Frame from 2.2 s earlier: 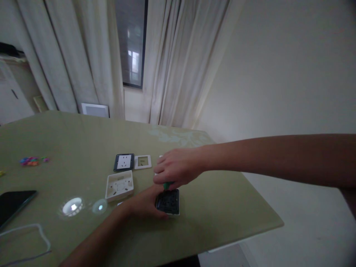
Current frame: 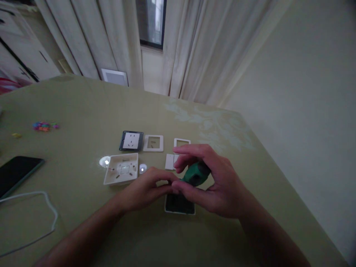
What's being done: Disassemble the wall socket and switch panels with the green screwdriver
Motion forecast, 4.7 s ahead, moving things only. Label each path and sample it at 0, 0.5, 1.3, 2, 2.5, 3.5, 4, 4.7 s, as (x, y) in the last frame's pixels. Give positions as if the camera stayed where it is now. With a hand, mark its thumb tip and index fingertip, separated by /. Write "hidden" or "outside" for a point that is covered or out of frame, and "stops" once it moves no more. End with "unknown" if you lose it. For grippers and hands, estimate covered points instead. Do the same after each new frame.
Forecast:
green screwdriver: (194, 176) (191, 174) (191, 170) (166, 173) (170, 174) (208, 156) (201, 156) (201, 158)
black switch module: (180, 202) (181, 203) (180, 202) (182, 197) (187, 203) (183, 199) (173, 190) (174, 190)
white square mounting box: (180, 211) (180, 212) (179, 212) (182, 209) (187, 218) (185, 213) hidden hidden
left hand: (183, 188)/(180, 194) (184, 192)/(179, 189) (182, 189)/(180, 189) (181, 188)/(178, 177) (186, 194)/(190, 181) (179, 214)/(187, 181) (169, 204)/(181, 177) (171, 204)/(179, 177)
right hand: (175, 187)/(174, 152) (175, 188)/(175, 152) (176, 185)/(174, 152) (174, 193)/(168, 155) (169, 187)/(162, 155) (195, 164)/(196, 139) (191, 164)/(186, 143) (190, 167)/(186, 145)

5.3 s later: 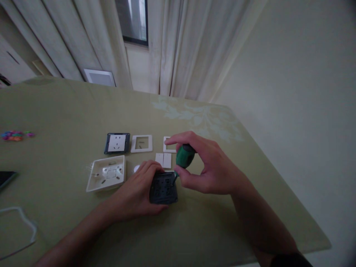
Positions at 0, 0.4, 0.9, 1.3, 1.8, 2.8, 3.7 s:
green screwdriver: (184, 158) (188, 161) (185, 159) (182, 164) (232, 149) (203, 155) (201, 156)
black switch module: (164, 188) (164, 188) (164, 187) (165, 186) (164, 186) (169, 158) (182, 156)
left hand: (163, 202)/(166, 177) (162, 201)/(167, 175) (163, 200)/(166, 174) (165, 200)/(167, 174) (164, 202)/(166, 172) (161, 149)/(171, 141) (172, 152)/(175, 139)
right hand: (178, 170)/(166, 149) (184, 165)/(177, 155) (178, 169)/(169, 154) (180, 171)/(166, 155) (238, 138)/(254, 122) (196, 159)/(192, 148) (195, 153)/(191, 157)

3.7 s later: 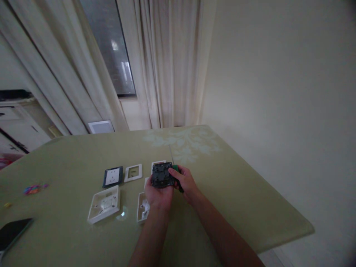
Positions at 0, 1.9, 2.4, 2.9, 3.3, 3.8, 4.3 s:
green screwdriver: (176, 170) (181, 168) (189, 167) (191, 168) (190, 165) (194, 166) (199, 163)
black switch module: (162, 174) (168, 171) (177, 164) (178, 167) (181, 168) (182, 167) (187, 164)
white square mounting box: (145, 208) (145, 208) (145, 208) (145, 208) (145, 208) (153, 214) (176, 188)
left hand: (155, 173)/(157, 162) (164, 167)/(163, 165) (149, 152)/(151, 152) (166, 155)/(165, 155) (166, 157)/(164, 157) (149, 231)/(155, 199) (174, 197)/(175, 177)
right hand: (168, 168)/(170, 173) (174, 166)/(173, 165) (183, 160)/(182, 163) (185, 162)/(184, 164) (183, 164)/(184, 164) (187, 161)/(187, 163) (193, 159)/(193, 161)

